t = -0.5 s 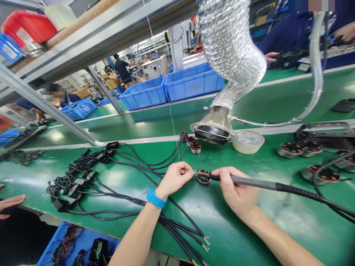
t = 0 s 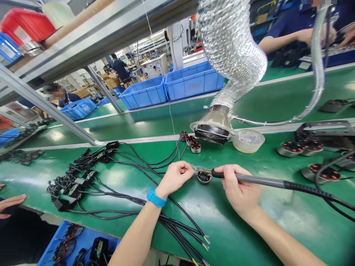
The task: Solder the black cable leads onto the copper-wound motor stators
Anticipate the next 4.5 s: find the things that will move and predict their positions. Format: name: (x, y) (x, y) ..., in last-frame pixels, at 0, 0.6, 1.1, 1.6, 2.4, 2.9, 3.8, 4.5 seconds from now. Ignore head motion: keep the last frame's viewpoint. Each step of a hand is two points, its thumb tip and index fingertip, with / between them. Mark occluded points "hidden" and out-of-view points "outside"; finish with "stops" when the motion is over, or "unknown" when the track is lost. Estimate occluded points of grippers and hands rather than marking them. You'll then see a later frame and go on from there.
grey soldering iron: (245, 178) (233, 179) (206, 177) (203, 181) (221, 182) (215, 182) (214, 177) (241, 199)
left hand: (196, 171)/(193, 174) (196, 171)/(193, 173) (195, 170)/(194, 174) (199, 173)/(201, 174) (197, 173)/(194, 177) stops
right hand: (224, 166)/(215, 171) (215, 167)/(210, 163) (200, 172)/(193, 160) (201, 177)/(189, 167) (208, 177)/(202, 165) (205, 180)/(197, 168) (201, 176)/(202, 162) (226, 182)/(215, 185)

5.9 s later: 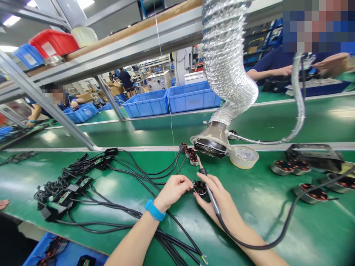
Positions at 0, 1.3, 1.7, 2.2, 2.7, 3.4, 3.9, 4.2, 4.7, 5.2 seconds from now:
grey soldering iron: (210, 194) (220, 194) (220, 190) (220, 191) (221, 190) (215, 196) (209, 197) (209, 194) (221, 198) (223, 198)
copper-wound motor stator: (200, 188) (208, 186) (208, 186) (207, 185) (207, 185) hidden hidden hidden (202, 192) (202, 192)
black cable with leads: (139, 177) (141, 177) (141, 177) (140, 177) (140, 179) hidden hidden hidden (160, 189) (160, 189)
left hand: (193, 184)/(192, 189) (209, 185)/(196, 183) (207, 186)/(194, 185) (207, 185)/(195, 186) (210, 186)/(200, 189) (207, 194)/(202, 195) (201, 198)/(193, 197) (200, 196)/(191, 194) (149, 132)/(151, 127) (157, 138)/(158, 130)
right hand: (198, 191)/(197, 174) (209, 192)/(206, 177) (210, 191)/(208, 176) (210, 191)/(208, 175) (210, 190)/(208, 176) (209, 194)/(204, 183) (208, 200)/(199, 188) (203, 190)/(196, 181) (212, 187)/(208, 177) (218, 190)/(211, 182)

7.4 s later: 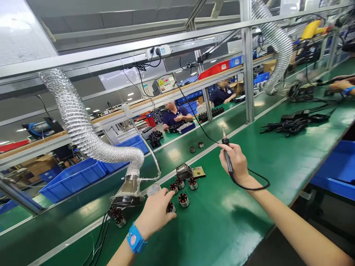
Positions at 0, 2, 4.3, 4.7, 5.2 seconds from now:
grey soldering iron: (228, 157) (233, 163) hidden (119, 254) (122, 251)
copper-wound motor stator: (169, 207) hidden (152, 207) stops
copper-wound motor stator: (192, 149) hidden hidden hidden (177, 197)
right hand: (222, 151)/(218, 144) (228, 159)/(225, 152) unknown

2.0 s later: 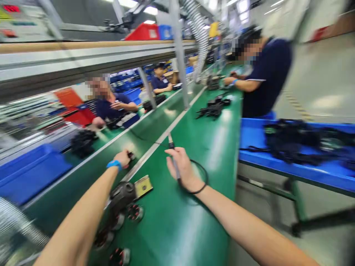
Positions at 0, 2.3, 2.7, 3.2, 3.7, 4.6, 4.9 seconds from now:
grey soldering iron: (175, 163) hidden hidden hidden hidden outside outside

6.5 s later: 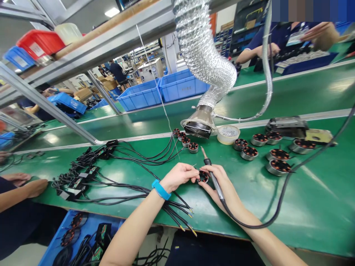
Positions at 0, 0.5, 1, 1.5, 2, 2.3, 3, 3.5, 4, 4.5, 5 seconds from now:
grey soldering iron: (215, 183) (214, 182) (211, 179) (210, 172) (208, 170) (205, 170) (205, 171) (203, 172) (200, 171) (226, 170) (224, 172)
copper-wound motor stator: (202, 177) (201, 177) (198, 175) (191, 173) (191, 173) (191, 173) (191, 173) (191, 171) stops
black cable with leads: (153, 174) (153, 174) (151, 175) (141, 171) (139, 174) (139, 175) (140, 173) (140, 174) (139, 174) (145, 172) (145, 172)
left hand: (200, 170)/(197, 179) (200, 165)/(197, 173) (186, 201)/(186, 201) (190, 169)/(194, 169) (189, 165)/(191, 167) (188, 168)/(187, 168) (186, 167)/(185, 171) (191, 173)/(189, 177) (187, 168)/(187, 172) (186, 162)/(186, 166) (186, 162)/(185, 166)
right hand: (202, 179)/(203, 169) (201, 180)/(202, 169) (198, 177)/(199, 166) (196, 170)/(197, 159) (192, 164)/(198, 157) (189, 164)/(195, 157) (189, 166)/(194, 157) (189, 167)/(188, 158) (191, 167)/(187, 161) (207, 161)/(204, 160) (205, 165)/(201, 167)

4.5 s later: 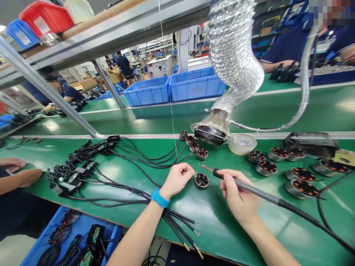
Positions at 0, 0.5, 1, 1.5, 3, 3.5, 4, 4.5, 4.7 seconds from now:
grey soldering iron: (247, 188) (243, 190) (250, 189) (246, 188) (251, 199) (246, 199) (251, 195) (232, 193) (217, 187)
right hand: (223, 174)/(217, 172) (220, 178)/(214, 180) (227, 175)/(220, 176) (222, 174)/(216, 174) (226, 183)/(219, 185) (221, 182)/(214, 185) (229, 180)/(220, 182) (214, 178)/(210, 170) (204, 176)/(202, 164)

